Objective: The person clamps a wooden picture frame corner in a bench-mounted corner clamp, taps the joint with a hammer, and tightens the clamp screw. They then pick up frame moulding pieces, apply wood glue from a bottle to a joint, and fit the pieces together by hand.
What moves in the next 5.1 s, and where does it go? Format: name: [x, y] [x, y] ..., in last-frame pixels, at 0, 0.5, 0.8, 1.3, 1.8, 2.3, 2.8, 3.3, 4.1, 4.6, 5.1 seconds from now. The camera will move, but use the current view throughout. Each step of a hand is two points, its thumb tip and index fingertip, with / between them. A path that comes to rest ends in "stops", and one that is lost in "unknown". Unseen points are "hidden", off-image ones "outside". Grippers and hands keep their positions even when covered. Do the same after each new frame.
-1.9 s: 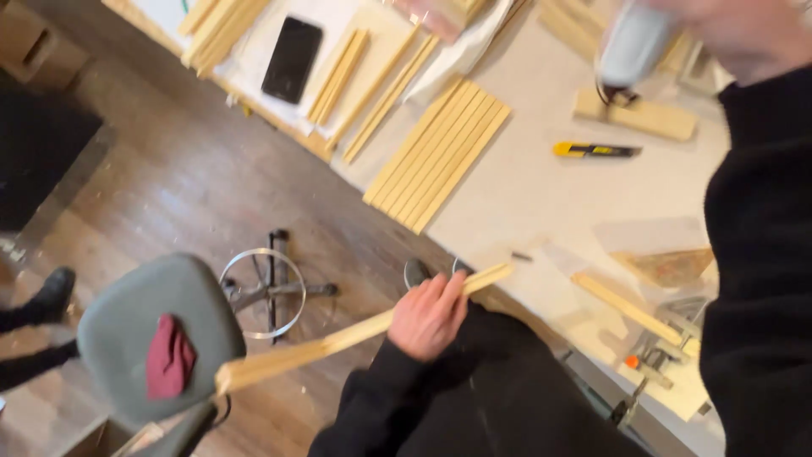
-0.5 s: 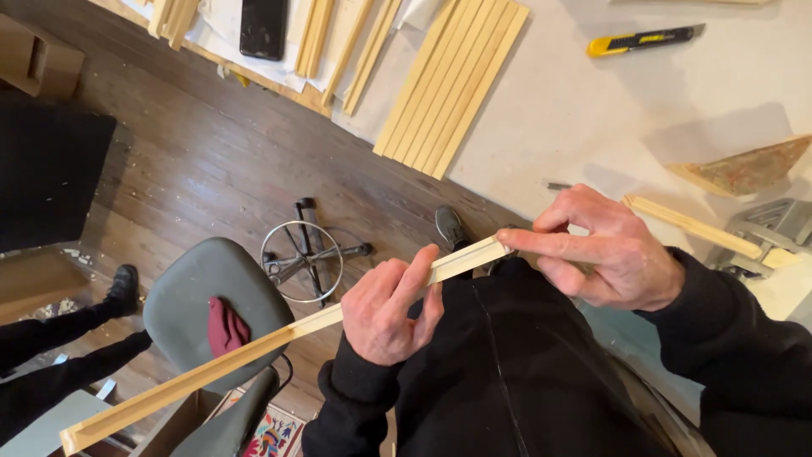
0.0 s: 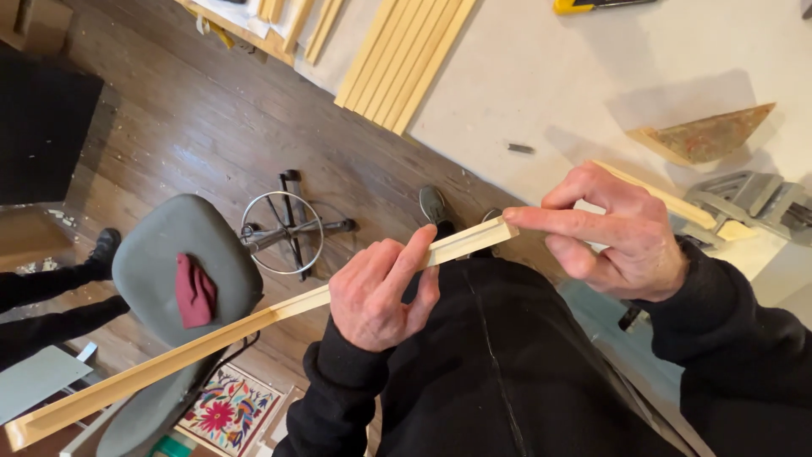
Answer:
L-shaped wooden frame half: [279, 311] [333, 385] [342, 402] [342, 414] [346, 419] [343, 418] [344, 422] [358, 396] [417, 276] [414, 320] [398, 342]
left hand: [428, 267]/[429, 227] [480, 316]/[488, 283] [489, 327]/[497, 296] [491, 337]/[500, 309] [491, 341]/[501, 313] [490, 342]/[501, 312] [491, 346]/[503, 315] [473, 339]/[484, 299] [432, 344]/[396, 307] [501, 294]/[537, 266] [491, 316]/[530, 285]
right hand: [554, 230]/[517, 218] [609, 273]/[575, 271] [614, 286]/[582, 289] [641, 297]/[603, 299] [643, 320]/[608, 314] [659, 338]/[609, 311] [660, 343]/[610, 302] [661, 281]/[646, 220] [529, 248]/[569, 150] [574, 290]/[613, 196] [615, 290]/[597, 284]

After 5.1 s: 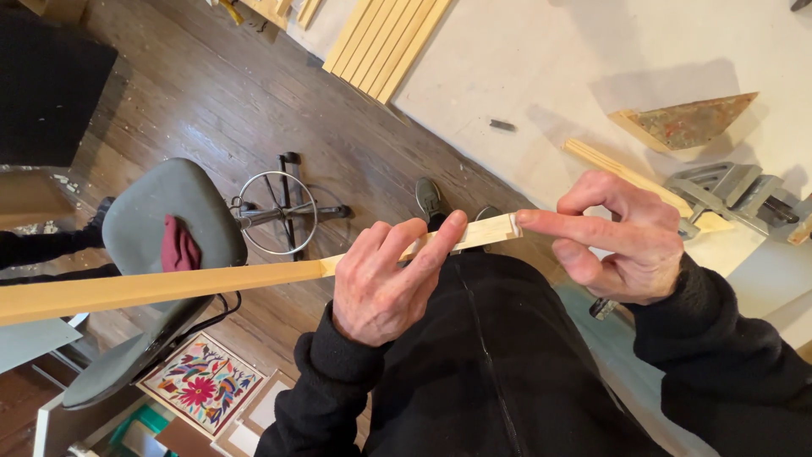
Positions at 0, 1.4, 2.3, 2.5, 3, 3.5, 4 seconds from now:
right hand: [555, 231]/[531, 219] [570, 241]/[547, 234] [566, 239]/[541, 233] [558, 239]/[535, 229] [557, 241]/[535, 228] [567, 250]/[550, 238] [579, 238]/[543, 224]

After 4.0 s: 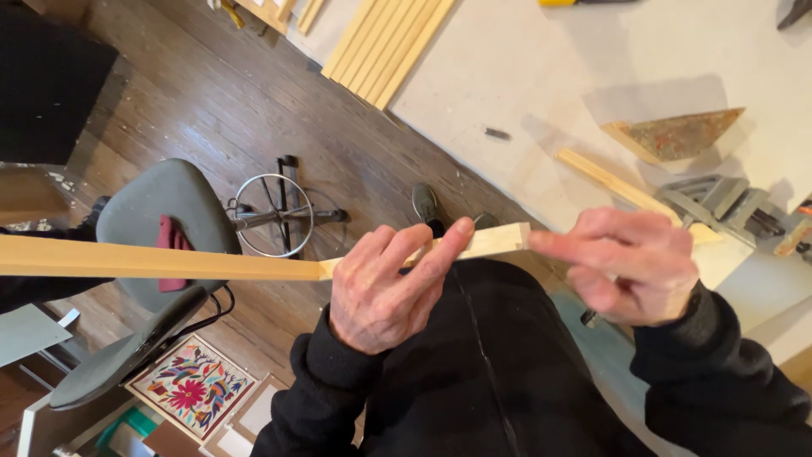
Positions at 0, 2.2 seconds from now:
short wooden moulding strip: [428, 34] [455, 49]
left hand: [434, 264]/[465, 220] [453, 54]/[454, 37]

